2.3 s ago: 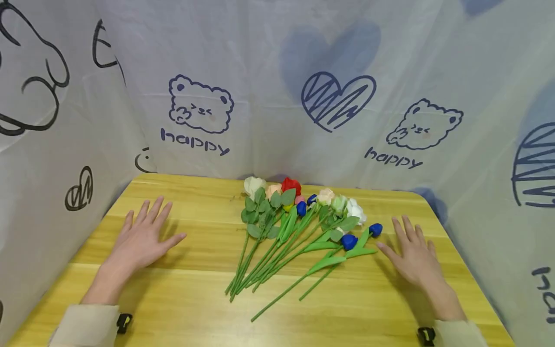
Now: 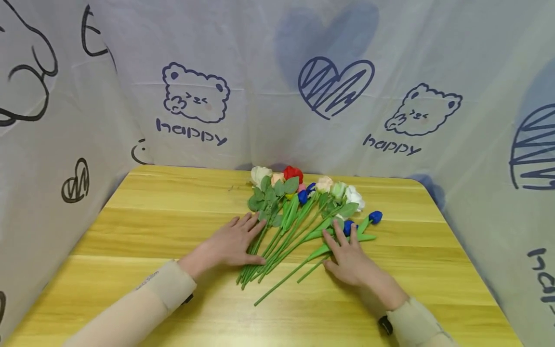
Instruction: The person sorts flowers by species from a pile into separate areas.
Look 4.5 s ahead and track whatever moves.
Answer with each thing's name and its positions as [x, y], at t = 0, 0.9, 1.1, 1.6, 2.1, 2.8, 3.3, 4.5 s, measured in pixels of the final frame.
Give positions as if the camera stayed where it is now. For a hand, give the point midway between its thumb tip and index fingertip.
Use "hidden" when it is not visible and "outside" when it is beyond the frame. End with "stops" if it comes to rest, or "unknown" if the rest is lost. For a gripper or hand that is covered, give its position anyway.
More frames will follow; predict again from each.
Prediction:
bunch of mixed artificial flowers: [295, 220] [316, 221] [324, 221] [353, 219] [374, 219] [383, 218] [388, 218] [391, 219]
blue tulip: [341, 246] [356, 238] [364, 235] [394, 232] [411, 226] hidden hidden hidden
peach rose: [299, 222] [323, 221] [332, 221] [361, 219] [382, 215] [390, 213] [393, 213] [395, 215]
pale green rose: [310, 226] [331, 223] [339, 224] [369, 222] [390, 218] [398, 215] stops
red rose: [271, 221] [298, 219] [307, 219] [339, 217] [361, 219] [370, 220] [375, 220] [378, 222]
left hand: [265, 237] [301, 237] [310, 237] [342, 235] [368, 241] [377, 243] unknown
right hand: [319, 240] [318, 237] [324, 237] [353, 233] [370, 222] [391, 225] [384, 224] [394, 219]

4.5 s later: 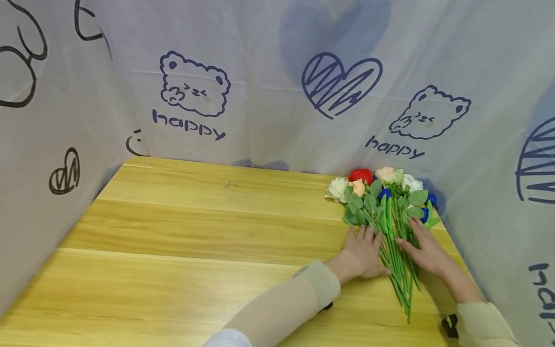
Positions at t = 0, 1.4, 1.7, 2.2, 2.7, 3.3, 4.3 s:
blue tulip: hidden [420, 241] [421, 242] [425, 241] [432, 238] [426, 201] [327, 185]
right hand: [394, 224] [413, 240] [413, 241] [415, 243] [422, 241] [412, 215] [318, 198]

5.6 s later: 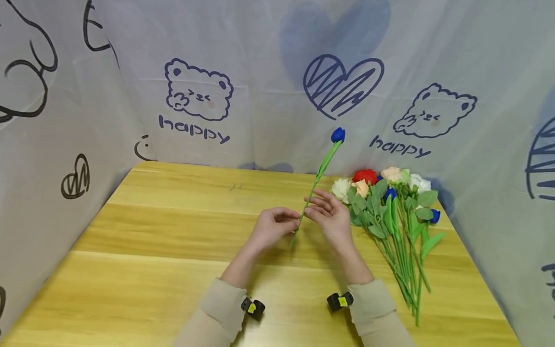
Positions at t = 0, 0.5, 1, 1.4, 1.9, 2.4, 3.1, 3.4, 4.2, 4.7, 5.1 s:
blue tulip: [314, 188] [290, 184] [243, 179] [200, 178] [160, 189] [136, 205] stops
peach rose: [405, 224] [405, 224] [405, 224] [405, 224] [405, 224] [405, 224] [406, 225] [408, 225] [412, 225] [391, 206] [354, 193]
left hand: [297, 218] [274, 214] [232, 210] [192, 207] [154, 214] [132, 227] [130, 227] [129, 227] [132, 221] [176, 188] [231, 181]
right hand: [306, 198] [314, 197] [347, 206] [378, 219] [409, 225] [401, 227] [399, 227] [398, 227] [403, 222] [383, 207] [350, 196]

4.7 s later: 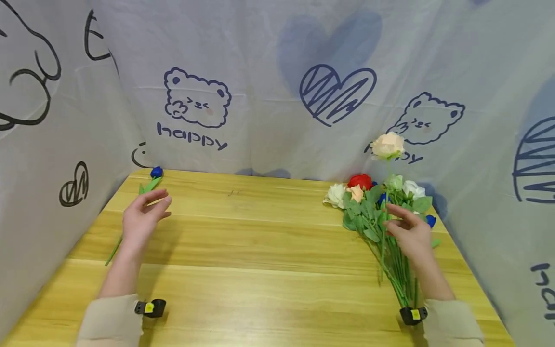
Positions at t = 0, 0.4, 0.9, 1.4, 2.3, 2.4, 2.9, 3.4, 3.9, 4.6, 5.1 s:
peach rose: [385, 209] [350, 197] [311, 194] [300, 199] [296, 188] [291, 186] [264, 194] [247, 212] [248, 221] stops
left hand: [174, 193] [229, 187] [284, 210] [291, 223] [287, 218] [283, 217] [257, 219] [243, 233] [243, 240] [243, 244] [244, 245]
right hand: [378, 210] [346, 200] [308, 196] [297, 200] [310, 195] [316, 194] [354, 200] [394, 215] [396, 225] [388, 216] [392, 218]

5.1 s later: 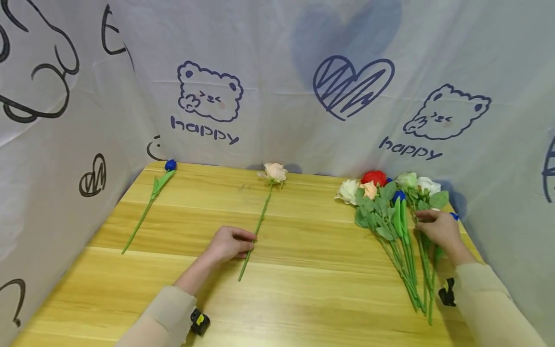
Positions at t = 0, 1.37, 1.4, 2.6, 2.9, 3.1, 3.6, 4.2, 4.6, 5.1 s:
pale green rose: [419, 234] [333, 211] [330, 210] [309, 205] [298, 200] [284, 202] [252, 208] [244, 217] stops
left hand: [254, 239] [312, 221] [312, 222] [304, 220] [293, 217] [281, 217] [251, 220] [242, 229] stops
right hand: [407, 216] [334, 196] [331, 196] [318, 193] [329, 193] [345, 198] [385, 211] [386, 226] stops

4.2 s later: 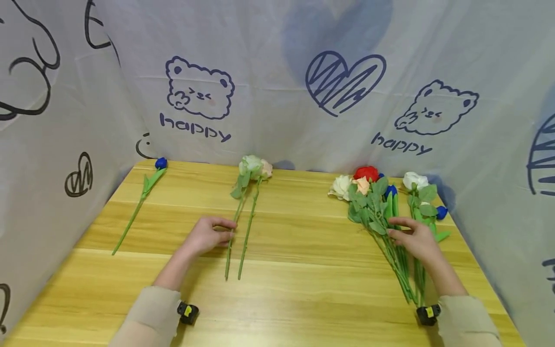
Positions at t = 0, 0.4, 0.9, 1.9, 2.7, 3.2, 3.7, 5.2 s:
red rose: [384, 227] [384, 227] [384, 229] [374, 203] [314, 194] [301, 196] [300, 198] [269, 214]
left hand: [235, 228] [237, 230] [237, 230] [243, 208] [298, 222] [297, 224] [296, 224] [264, 235]
right hand: [378, 221] [376, 225] [377, 225] [367, 202] [308, 197] [298, 197] [298, 196] [393, 222]

